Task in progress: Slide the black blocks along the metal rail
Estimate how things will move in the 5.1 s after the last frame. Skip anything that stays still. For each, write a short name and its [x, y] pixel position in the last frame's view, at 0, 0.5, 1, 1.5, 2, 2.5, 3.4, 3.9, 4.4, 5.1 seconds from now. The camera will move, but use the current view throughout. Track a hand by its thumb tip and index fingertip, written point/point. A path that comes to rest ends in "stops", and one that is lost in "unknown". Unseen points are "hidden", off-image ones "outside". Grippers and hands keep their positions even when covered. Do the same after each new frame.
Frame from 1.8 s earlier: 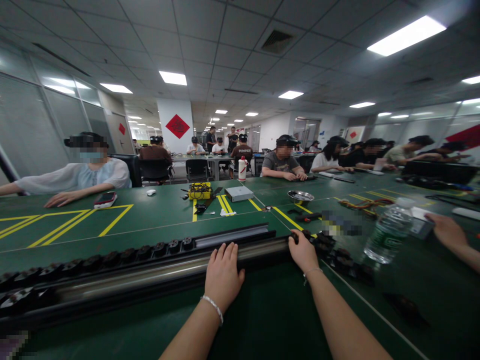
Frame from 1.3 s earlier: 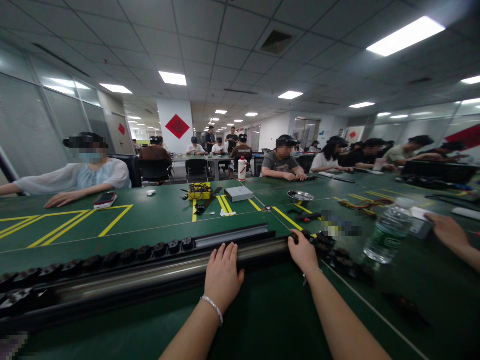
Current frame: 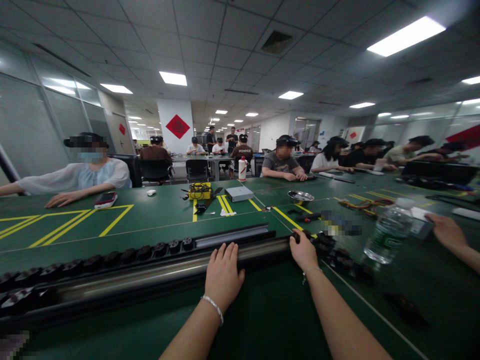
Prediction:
black block: [296, 237] [297, 236] [298, 236] [299, 236] [301, 237] [302, 237] [303, 237] stops
right hand: [293, 237]/[293, 230] [294, 237]/[294, 230] [295, 237]/[294, 230] [295, 237]/[295, 230] [297, 237]/[298, 230] [298, 237]/[299, 230] [299, 236]/[301, 229] stops

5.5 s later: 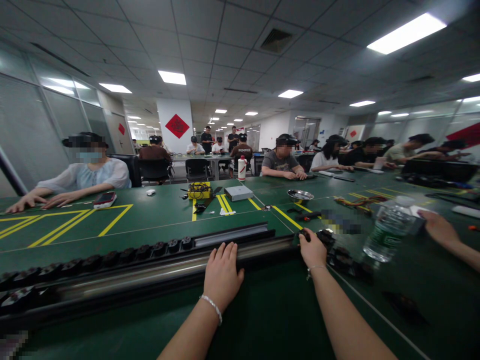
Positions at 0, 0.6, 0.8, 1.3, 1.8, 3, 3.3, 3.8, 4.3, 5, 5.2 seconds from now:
black block: [45, 294] [45, 294] [45, 294] [45, 294] [45, 294] [45, 294] [60, 285] [67, 285] [67, 287] stops
left hand: [241, 268]/[238, 245] [241, 269]/[238, 245] [241, 269]/[238, 245] [242, 268]/[238, 244] [242, 271]/[239, 245] [83, 280]/[52, 267] [73, 284]/[55, 278] [70, 286]/[57, 280] [69, 286]/[60, 281] [68, 284]/[36, 276] [68, 284]/[46, 276]
right hand: [302, 235]/[304, 230] [307, 238]/[308, 232] [309, 240]/[310, 235] [312, 246]/[311, 240] [270, 239]/[273, 220] [209, 258]/[208, 247] stops

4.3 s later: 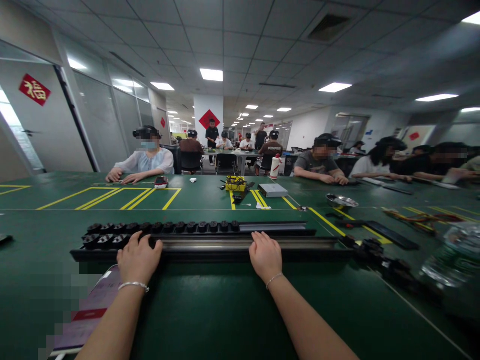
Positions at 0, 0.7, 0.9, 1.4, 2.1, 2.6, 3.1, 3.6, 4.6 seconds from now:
left hand: [159, 239]/[150, 236] [160, 238]/[141, 228] [159, 239]/[144, 230] [154, 238]/[150, 233] [155, 236]/[140, 231] [156, 236]/[144, 234] stops

